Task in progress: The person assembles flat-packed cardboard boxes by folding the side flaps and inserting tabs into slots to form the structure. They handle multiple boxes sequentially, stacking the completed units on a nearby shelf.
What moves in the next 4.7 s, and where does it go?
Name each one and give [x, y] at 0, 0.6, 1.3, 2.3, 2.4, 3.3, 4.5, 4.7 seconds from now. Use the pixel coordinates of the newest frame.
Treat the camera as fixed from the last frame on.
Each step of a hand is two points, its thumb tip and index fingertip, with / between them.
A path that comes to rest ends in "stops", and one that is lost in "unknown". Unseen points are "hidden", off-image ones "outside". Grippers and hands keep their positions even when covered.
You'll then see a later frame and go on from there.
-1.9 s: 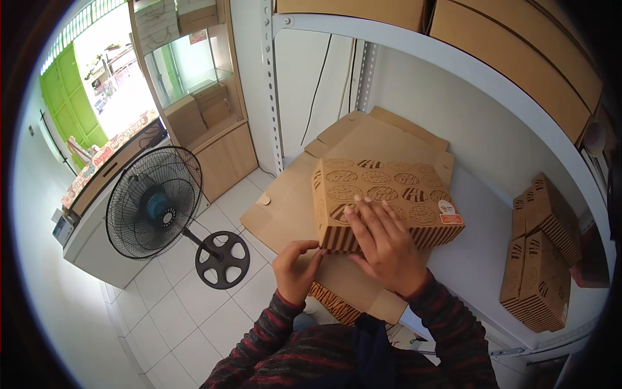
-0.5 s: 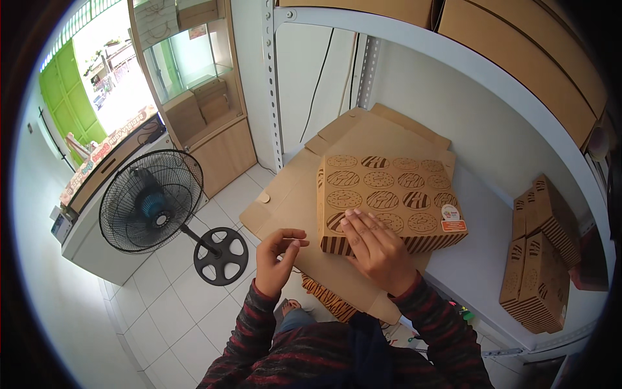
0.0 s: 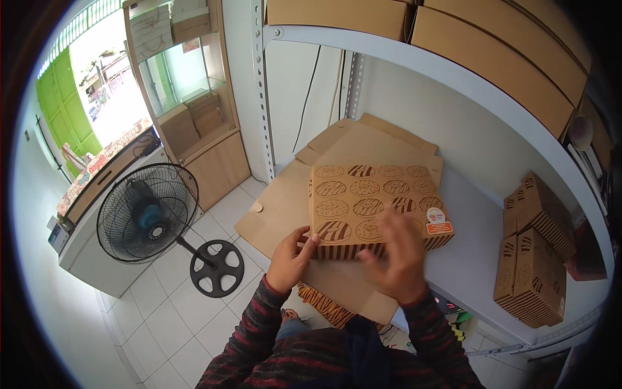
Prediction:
assembled donut-print cardboard box: [377, 206] [388, 207] [450, 226] [547, 268] [547, 272] [550, 255] [555, 254] [549, 247]
left hand: [316, 238]/[309, 230] [323, 255]/[321, 230] [377, 292]/[373, 244] [315, 268]/[323, 249] [313, 266]/[319, 248] [332, 265]/[340, 249] [315, 264]/[320, 251] [289, 251]/[287, 237]
right hand: [365, 249]/[385, 211] [463, 240]/[451, 235] [448, 289]/[458, 264] [569, 306]/[581, 315] [575, 312]/[577, 321] [574, 314]/[571, 316] [537, 272]/[553, 268] [515, 275]/[532, 265]

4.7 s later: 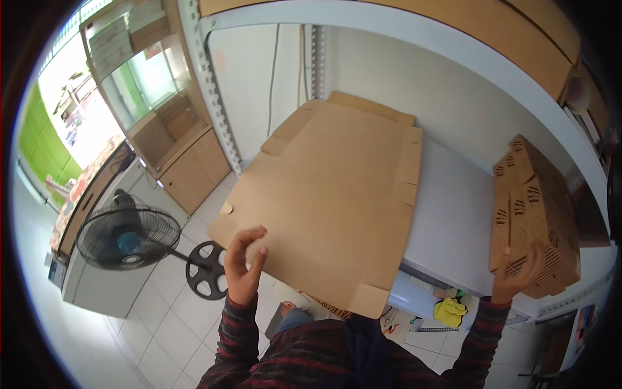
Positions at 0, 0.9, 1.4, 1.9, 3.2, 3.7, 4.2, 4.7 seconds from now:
flat die-cut cardboard box blank: [332, 190] [332, 190] [329, 187] [328, 185] [338, 130] [332, 180] [337, 182] [351, 187]
left hand: [265, 251]/[260, 236] [249, 267]/[233, 232] [236, 256]/[234, 228] [234, 257]/[237, 229] [241, 251]/[214, 217] [295, 247]/[309, 232] [270, 251]/[280, 225] [271, 271]/[277, 245]
right hand: [512, 248]/[528, 237] [391, 262]/[403, 245] [340, 312]/[347, 278] [350, 304]/[353, 285] [421, 192]/[415, 162] [353, 287]/[350, 261] [444, 175]/[421, 185] [457, 164]/[452, 153]

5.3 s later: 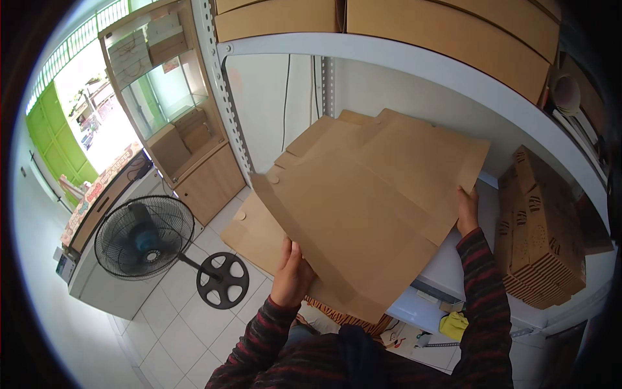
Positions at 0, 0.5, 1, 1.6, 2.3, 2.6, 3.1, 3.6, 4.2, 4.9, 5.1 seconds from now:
flat die-cut cardboard box blank: [374, 199] [366, 195] [360, 199] [361, 186] [354, 190] [352, 189] [348, 195] [348, 190] [346, 190] [339, 195] [341, 195]
left hand: [295, 241]/[303, 225] [305, 237]/[299, 236] [311, 237]/[307, 231] [335, 234]/[335, 233] [264, 213]/[275, 222] [241, 213]/[229, 210] [383, 287]/[384, 274] [378, 270]/[377, 264] [371, 279]/[375, 270] [246, 235]/[244, 222] [255, 243]/[263, 237]
right hand: [456, 186]/[459, 177] [449, 185]/[445, 177] [465, 182]/[442, 178] [374, 270]/[385, 259] [385, 275]/[390, 277] [377, 276]/[383, 277] [411, 262]/[400, 245] [387, 252]/[388, 239] [380, 259]/[381, 245] [396, 257]/[392, 255] [395, 255]/[391, 254]

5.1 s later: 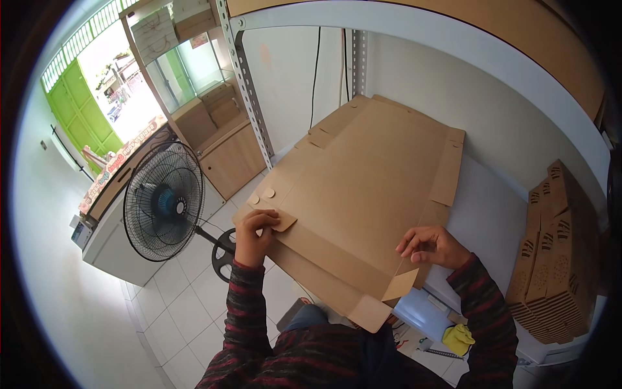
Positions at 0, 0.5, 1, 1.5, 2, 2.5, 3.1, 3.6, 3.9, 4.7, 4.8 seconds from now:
flat die-cut cardboard box blank: [362, 187] [367, 183] [369, 190] [371, 191] [379, 187] [383, 187] [385, 187] [383, 185] [378, 188] [382, 178] [380, 159]
left hand: [267, 226]/[275, 221] [250, 196]/[253, 195] [251, 207]/[263, 200] [260, 193]/[267, 205] [302, 215]/[301, 207] [308, 217]/[307, 214] [320, 215]/[318, 182] [289, 200]/[301, 176] [276, 216]/[285, 196] [277, 176]/[281, 167] [277, 156]/[278, 143]
right hand: [410, 261]/[407, 258] [442, 204]/[448, 210] [457, 215]/[465, 201] [456, 220]/[454, 221] [436, 246]/[433, 210] [415, 256]/[418, 228] [408, 268]/[425, 217] [424, 243]/[418, 211] [436, 260]/[430, 251] [472, 211]/[473, 196] [481, 195]/[480, 176]

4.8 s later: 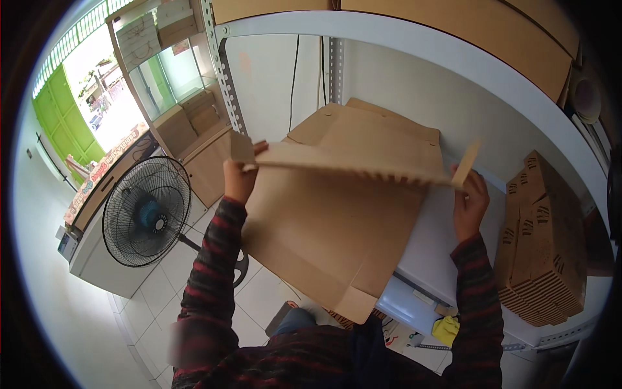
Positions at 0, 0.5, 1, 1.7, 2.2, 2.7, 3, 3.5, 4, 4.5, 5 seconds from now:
flat die-cut cardboard box blank: [358, 158] [365, 187] [358, 198] [347, 191] [350, 195] [350, 196] [356, 191] [344, 223] [340, 224] [383, 186] [381, 183]
left hand: [258, 159]/[260, 147] [252, 215]/[256, 202] [260, 231]/[254, 215] [269, 215]/[255, 198] [338, 248]/[345, 214] [364, 261]/[372, 223] [294, 225]/[279, 189] [241, 232]/[235, 224] [214, 263]/[223, 238] [305, 229]/[298, 213] [283, 227]/[274, 192]
right hand: [458, 188]/[455, 169] [464, 211]/[467, 199] [459, 233]/[458, 226] [424, 236]/[429, 220] [419, 229]/[432, 204] [420, 230]/[431, 212] [427, 228]/[433, 211] [471, 245]/[442, 223] [428, 197]/[430, 192] [468, 196]/[468, 192] [442, 212]/[443, 202]

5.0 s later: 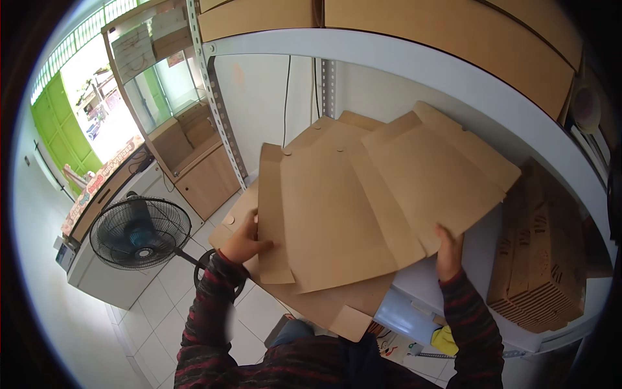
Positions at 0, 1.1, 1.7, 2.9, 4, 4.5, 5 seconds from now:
flat die-cut cardboard box blank: [374, 199] [343, 205] [370, 213] [335, 208] [332, 205] [357, 178] [371, 192]
left hand: [277, 246]/[267, 210] [353, 265]/[357, 233] [274, 259]/[264, 250] [355, 269]/[357, 256] [229, 228]/[218, 223] [257, 161]/[250, 151] [390, 287]/[398, 270]
right hand: [437, 226]/[437, 215] [400, 252]/[396, 225] [475, 208]/[470, 202] [432, 231]/[435, 211] [446, 216]/[453, 200] [477, 207]/[483, 196] [428, 246]/[424, 229]

